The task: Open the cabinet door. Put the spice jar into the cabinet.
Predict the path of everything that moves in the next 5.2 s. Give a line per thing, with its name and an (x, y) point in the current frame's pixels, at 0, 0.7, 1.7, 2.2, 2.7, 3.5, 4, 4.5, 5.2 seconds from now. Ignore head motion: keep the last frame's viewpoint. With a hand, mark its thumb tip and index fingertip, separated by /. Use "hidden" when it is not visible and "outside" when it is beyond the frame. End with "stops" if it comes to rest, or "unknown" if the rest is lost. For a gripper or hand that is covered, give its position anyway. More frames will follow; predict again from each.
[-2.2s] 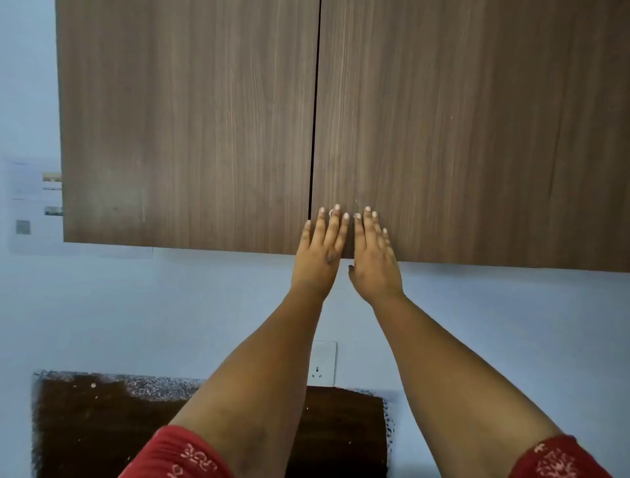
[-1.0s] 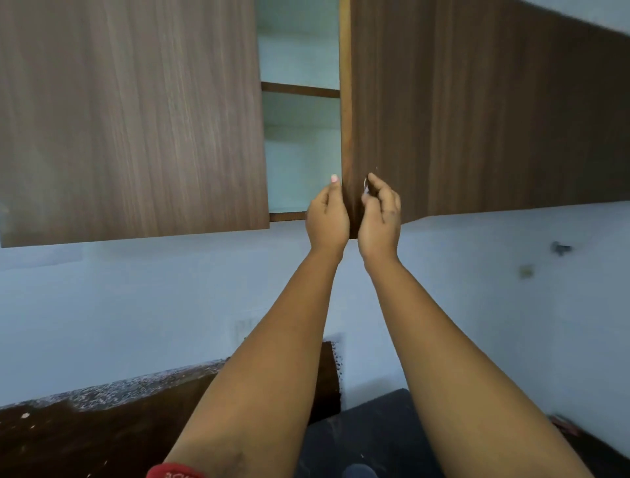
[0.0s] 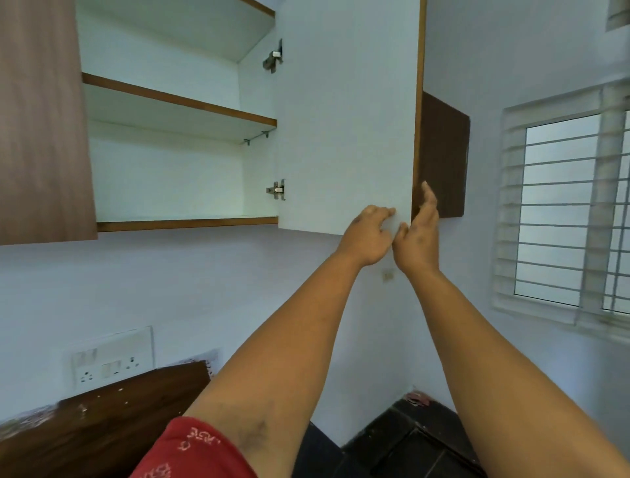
wooden cabinet door with lock: (348, 116) (354, 122) (315, 128) (298, 131) stops
plain wooden cabinet door: (44, 118) (44, 118) (44, 118) outside outside outside outside outside outside
left hand: (385, 226)/(388, 206) (350, 232)/(350, 200) outside (31, 210)/outside outside unknown
right hand: (403, 217)/(427, 184) (373, 234)/(385, 203) (53, 205)/(117, 184) (58, 208)/(78, 206) outside unknown

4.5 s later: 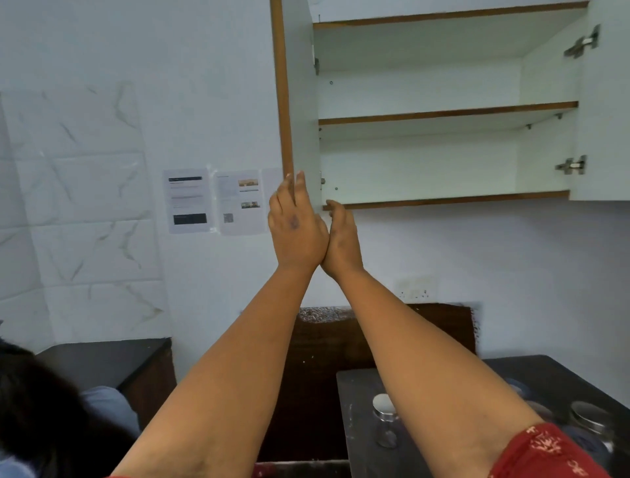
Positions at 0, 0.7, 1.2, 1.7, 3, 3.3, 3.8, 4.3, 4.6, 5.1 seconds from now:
steel-lidded jar of orange powder: hidden (494, 426) (494, 426) (494, 426) (456, 335) (449, 325) (413, 243) (345, 187) (333, 189) (329, 191)
left hand: (312, 215)/(297, 175) (476, 368)/(452, 335) (482, 465)/(453, 420) (499, 473)/(459, 414) (443, 317)/(461, 330) (438, 308)/(439, 321) (398, 241)/(406, 241) (344, 228)/(343, 227) (338, 235)/(337, 236) (341, 248)/(341, 249)
right hand: (322, 211)/(327, 200) (528, 360)/(538, 350) (518, 459)/(517, 440) (506, 447)/(500, 422) (467, 315)/(453, 330) (456, 307)/(445, 318) (407, 251)/(419, 237) (342, 198)/(355, 187) (332, 201)/(343, 192) (345, 213)/(355, 194)

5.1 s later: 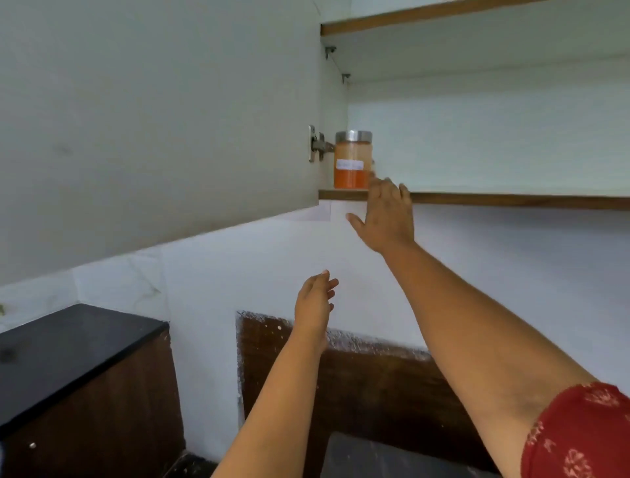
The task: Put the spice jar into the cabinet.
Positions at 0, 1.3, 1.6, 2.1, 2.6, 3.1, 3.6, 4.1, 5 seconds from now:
steel-lidded jar of cloves: hidden outside outside outside outside (475, 449) (434, 236) (400, 160) (394, 160)
left hand: (326, 275)/(332, 274) outside (435, 472)/outside (445, 463)/(449, 463) outside/(457, 448) outside/(449, 447) (406, 291)/(388, 271) (382, 232)/(357, 219) (371, 307)/(344, 287)
right hand: (351, 207)/(378, 173) (495, 466)/outside outside outside (499, 470)/(468, 460) outside/(472, 433) (401, 263)/(449, 228) (382, 187)/(412, 165) (393, 281)/(412, 244)

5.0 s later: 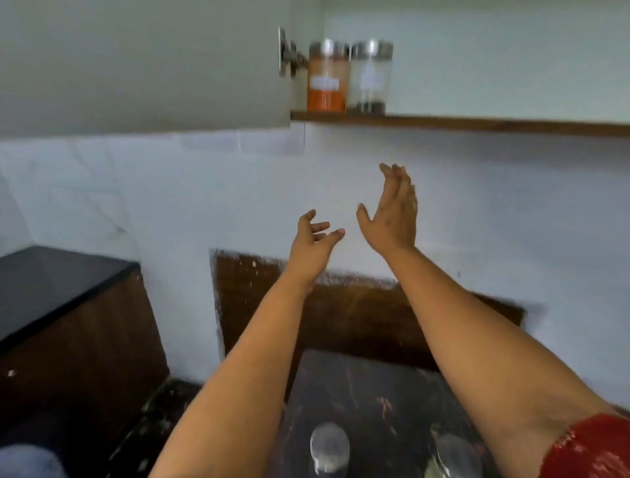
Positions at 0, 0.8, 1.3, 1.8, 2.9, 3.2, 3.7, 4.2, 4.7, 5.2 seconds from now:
steel-lidded jar of black pepper: (330, 453) (329, 470) (360, 413) (378, 393) (451, 86) (445, 40) (429, 78) (417, 76) stops
left hand: (341, 227)/(315, 210) (324, 440)/(315, 429) (352, 388)/(353, 400) (356, 375)/(366, 382) (425, 80)/(420, 85) (421, 46)/(413, 44) (417, 96)/(403, 93) (407, 98)/(399, 95) (434, 172)/(412, 136) (450, 416)/(425, 370)
right hand: (362, 203)/(383, 166) (323, 477)/(333, 430) (375, 388)/(358, 401) (399, 380)/(372, 384) (427, 110)/(471, 79) (424, 70)/(464, 41) (411, 104)/(444, 97) (407, 100)/(450, 77) (439, 154)/(458, 126) (507, 395)/(532, 380)

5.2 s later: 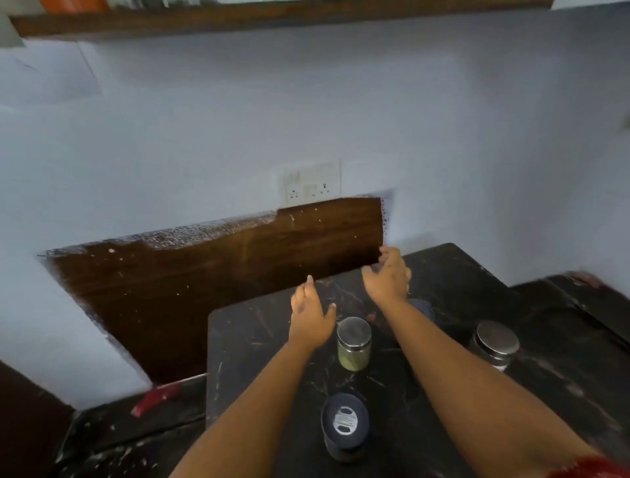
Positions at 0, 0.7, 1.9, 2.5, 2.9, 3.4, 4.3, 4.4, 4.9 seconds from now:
steel-lidded jar of green fennel: (353, 344) (365, 338) (378, 281) (382, 288) (367, 276) (334, 96) outside outside outside
left hand: (332, 302)/(306, 276) (376, 342)/(349, 315) (335, 289)/(352, 288) (343, 286)/(350, 287) (323, 274)/(337, 275) (290, 118)/(271, 116) outside outside (210, 3)/outside
right hand: (367, 265)/(381, 247) (387, 348)/(388, 324) (356, 317)/(360, 280) (363, 324)/(359, 276) (345, 314)/(346, 264) (298, 141)/(326, 95) outside outside/(260, 1) outside

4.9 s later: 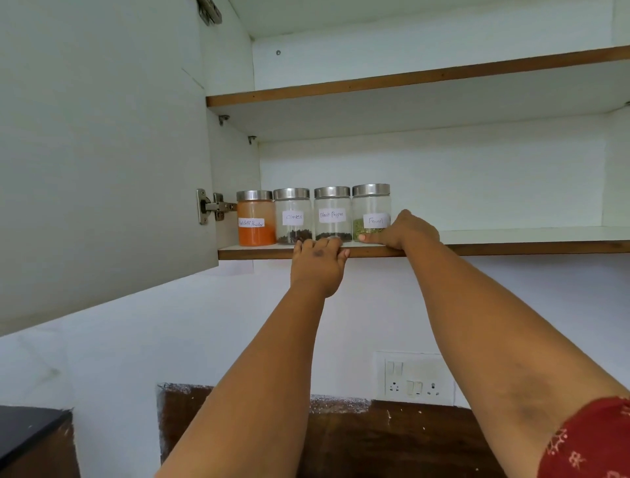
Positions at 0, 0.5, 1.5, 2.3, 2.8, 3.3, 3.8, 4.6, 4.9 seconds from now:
blue-lidded jar of tan masala: hidden hidden outside outside outside outside (449, 389) (420, 212) (415, 213)
left hand: (343, 247)/(338, 239) (379, 362)/(357, 314) outside outside outside outside (424, 410)/(406, 381) (395, 261)/(382, 238) (385, 273)/(381, 240)
right hand: (357, 234)/(397, 228) (398, 338)/(413, 306) outside outside outside outside (417, 402)/(453, 351) (404, 236)/(431, 214) (399, 236)/(426, 220)

